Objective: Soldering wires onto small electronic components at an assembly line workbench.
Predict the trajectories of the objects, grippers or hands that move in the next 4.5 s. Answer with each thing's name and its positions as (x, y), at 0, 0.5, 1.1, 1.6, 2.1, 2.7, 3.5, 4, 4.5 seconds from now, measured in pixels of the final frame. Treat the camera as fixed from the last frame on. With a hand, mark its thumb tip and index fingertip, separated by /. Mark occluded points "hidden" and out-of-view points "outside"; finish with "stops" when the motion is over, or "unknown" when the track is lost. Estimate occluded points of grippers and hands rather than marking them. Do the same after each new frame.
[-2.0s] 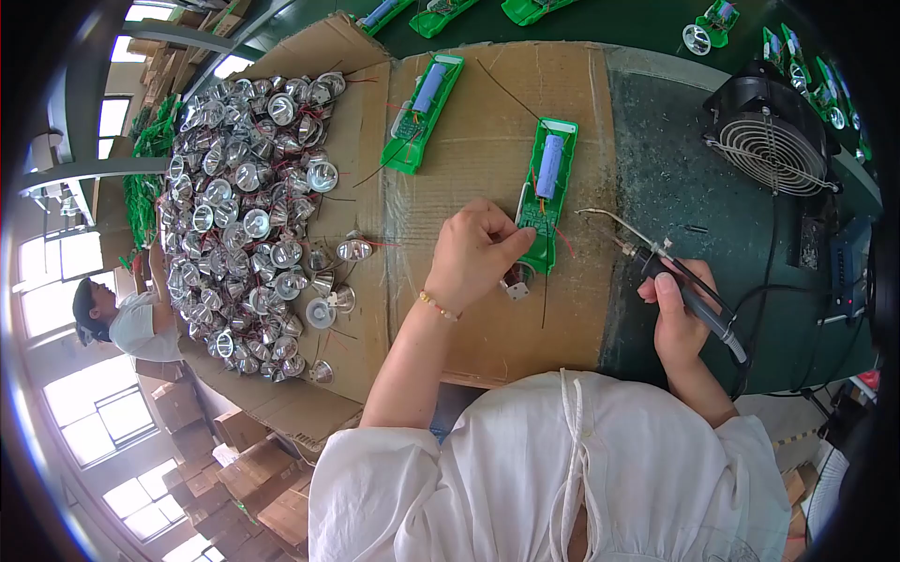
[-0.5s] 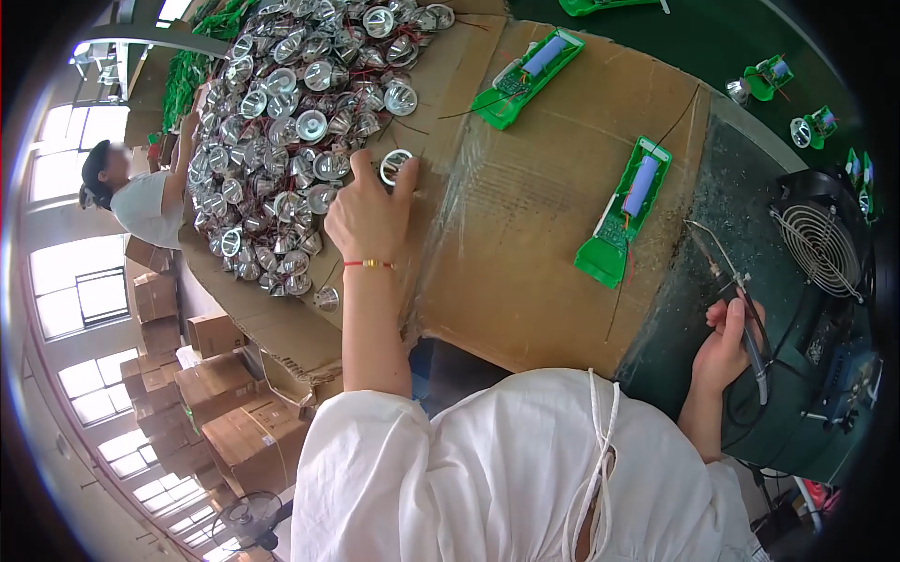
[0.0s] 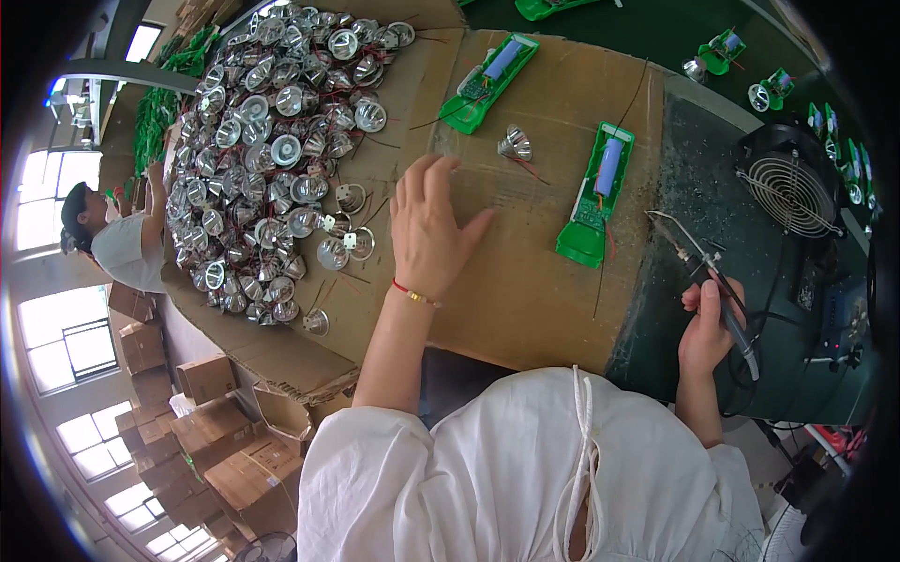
soldering iron with solder feed tube: (723, 302) (713, 308) (682, 308) (675, 292) (680, 298) (690, 303) (683, 309) (691, 316) (699, 316)
silver reflector with wires: (515, 143) (518, 150) hidden hidden hidden hidden (561, 244) (559, 274) (559, 276)
left hand: (478, 204)/(460, 159) (516, 186)/(524, 173) (568, 229)/(558, 227) (572, 223)/(560, 228) (574, 223)/(561, 229) (573, 222)/(558, 227) (576, 241)/(569, 239) stops
right hand: (712, 280)/(708, 270) (706, 288)/(706, 280) (657, 287)/(666, 278) (654, 270)/(656, 265) (659, 275)/(663, 269) (670, 280)/(673, 273) (662, 287)/(666, 281) (669, 292)/(673, 285) (681, 294)/(684, 286)

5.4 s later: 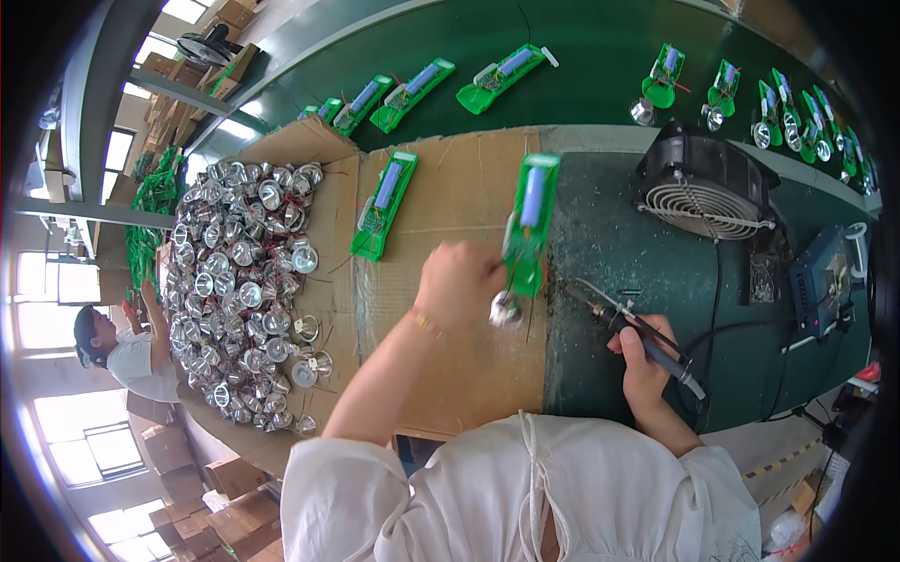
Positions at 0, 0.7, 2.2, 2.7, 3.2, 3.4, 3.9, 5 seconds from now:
soldering iron with solder feed tube: (647, 343) (657, 331) (587, 378) (582, 369) (596, 370) (607, 369) (604, 377) (613, 374)
green housing with battery: (530, 225) (647, 83) stops
green housing with battery: (384, 205) (414, 220) (494, 294) stops
silver reflector with wires: (505, 311) (609, 112) stops
silver reflector with wires: hidden hidden (438, 404) (438, 404) (438, 404) (438, 404) (438, 404) (464, 402)
left hand: (504, 262)/(497, 271) (423, 256)/(390, 215) (451, 347)/(446, 346) (477, 337)/(470, 344) (475, 338)/(467, 346) (453, 341)/(442, 343) (466, 351)/(475, 346) (498, 344)/(490, 346)
right hand: (627, 327)/(630, 321) (639, 312)/(637, 307) (562, 374)/(570, 358) (557, 360)/(564, 350) (573, 360)/(576, 344) (581, 359)/(586, 344) (578, 367)/(586, 355) (585, 363)/(594, 350)

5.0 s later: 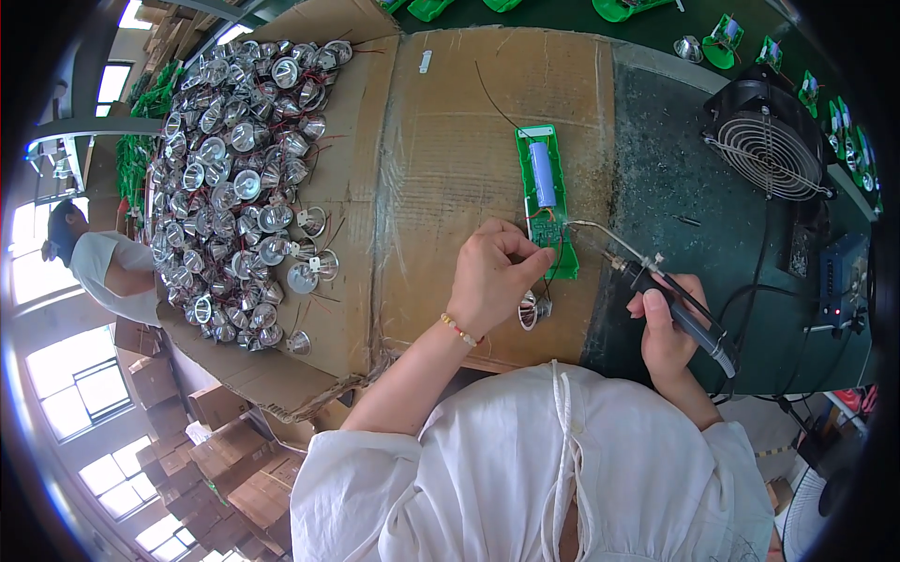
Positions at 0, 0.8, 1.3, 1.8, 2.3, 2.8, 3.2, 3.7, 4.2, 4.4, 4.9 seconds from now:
soldering iron with solder feed tube: (675, 306) (689, 278) (685, 290) (684, 291) (681, 293) (679, 290) (678, 290) (679, 292) (665, 294) (666, 276) (680, 263)
green housing with battery: (544, 201) (572, 1) outside stops
green housing with battery: (629, 7) (629, 7) (629, 7) (629, 7) (629, 7) (629, 7) (629, 7) (629, 7) (629, 7) (629, 7) (523, 61)
silver reflector with wires: (532, 309) (570, 48) hidden hidden hidden hidden hidden hidden hidden hidden (651, 17)
small white plastic strip: outside outside outside outside outside (693, 3) (701, 11) (712, 22) (599, 77) (519, 129) (519, 129)
left hand: (547, 255)/(535, 257) (536, 22)/(536, 30) outside outside (687, 6)/outside (688, 15)/(678, 2) outside (696, 13)/(683, 10) (708, 26)/(683, 16) (700, 7)/outside (551, 69)/(552, 13)
right hand: (648, 288)/(656, 277) (668, 264)/(676, 260) (656, 271)/(668, 259) (657, 270)/(669, 256) (655, 274)/(665, 261) (654, 270)/(664, 260) (654, 268)/(663, 259) (650, 270)/(665, 260) (634, 272)/(647, 260) (649, 249)/(650, 236) (664, 243)/(662, 235)

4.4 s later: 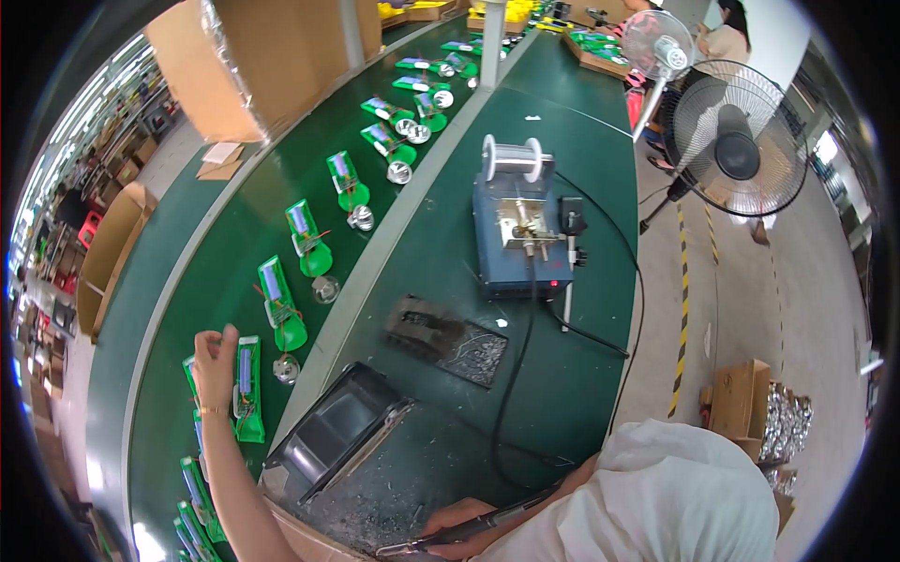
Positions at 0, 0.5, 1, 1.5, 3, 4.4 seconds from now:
soldering iron with solder feed tube: (461, 531) (454, 516) (477, 463) (467, 461) (475, 537) outside
green housing with battery: (247, 389) (277, 552) outside stops
left hand: (234, 332)/(218, 337) (282, 535)/(237, 516) unknown
right hand: (432, 549)/(424, 539) (430, 538)/(426, 529) (455, 473)/(446, 459) (453, 470)/(439, 449) (462, 551)/(441, 536) outside

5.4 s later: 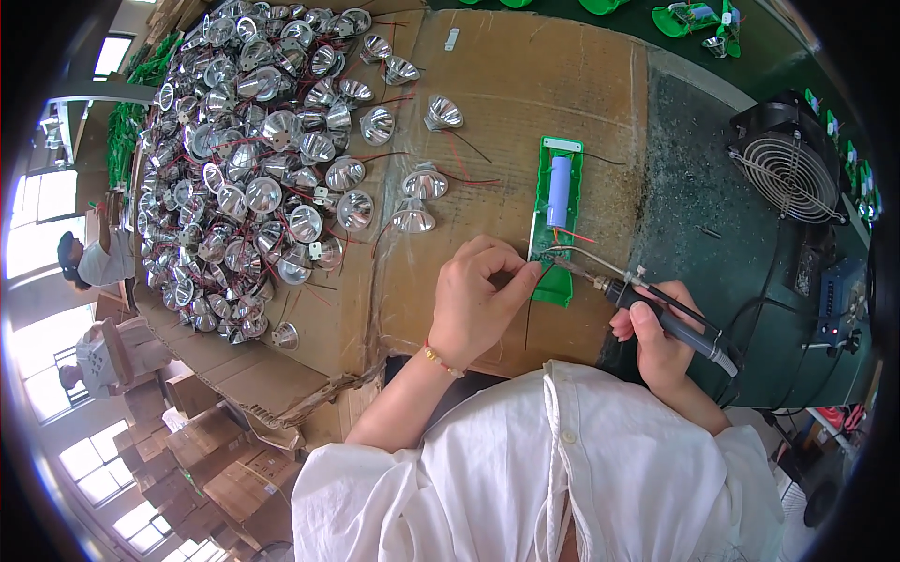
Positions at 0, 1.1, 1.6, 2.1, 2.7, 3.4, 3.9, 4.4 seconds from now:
soldering iron with solder feed tube: (661, 316) (677, 325) (675, 329) (679, 330) (669, 319) (688, 329) (719, 303) (705, 302)
green housing with battery: (557, 219) (557, 219) (557, 219) (557, 219) (557, 219) (557, 219) (641, 96) outside
silver reflector with wires: hidden hidden hidden hidden hidden hidden (616, 198) outside
small white plastic strip: (562, 145) (562, 145) (562, 145) (562, 145) (562, 145) (562, 145) (643, 50) hidden
left hand: (532, 267)/(520, 270) (529, 293)/(522, 283) (535, 283)/(528, 277) (537, 283)/(526, 279) (539, 275)/(528, 277) (538, 276)/(525, 280) (565, 147)/(553, 153) outside
right hand: (638, 302)/(639, 292) (658, 310)/(657, 297) (646, 316)/(650, 304) (652, 314)/(651, 302) (645, 305)/(645, 294) (666, 315)/(669, 296) (697, 278)/(704, 270) (675, 282)/(692, 267)

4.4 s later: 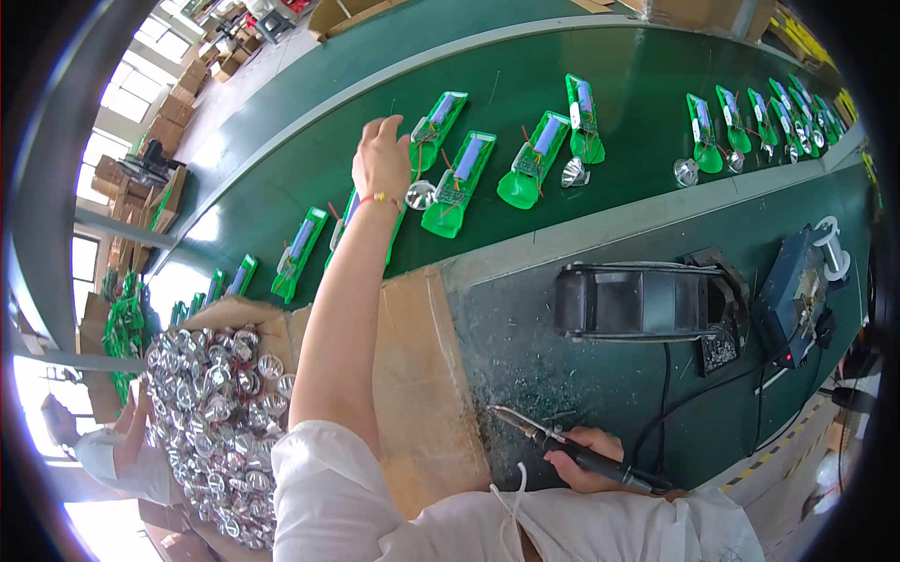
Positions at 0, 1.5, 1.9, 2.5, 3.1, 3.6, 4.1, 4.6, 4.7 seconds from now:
soldering iron with solder feed tube: (588, 457) (595, 448) (596, 433) (590, 455) (553, 500) (550, 496) stops
green housing with battery: (458, 183) (375, 210) (367, 381) (368, 397) stops
silver reflector with wires: hidden hidden hidden hidden (437, 505) (454, 507) stops
left hand: (408, 137)/(402, 118) (396, 234)/(388, 226) (397, 421)/(387, 420) (366, 453)/(353, 441) (433, 483)/(433, 484) (446, 477)/(445, 479) stops
right hand: (551, 455)/(563, 436) (564, 444)/(574, 430) (572, 430)/(579, 414) (566, 448)/(570, 430) (523, 499)/(532, 481) (520, 493)/(529, 476) (513, 487)/(522, 471) (523, 485)/(530, 471) (520, 486)/(527, 473)

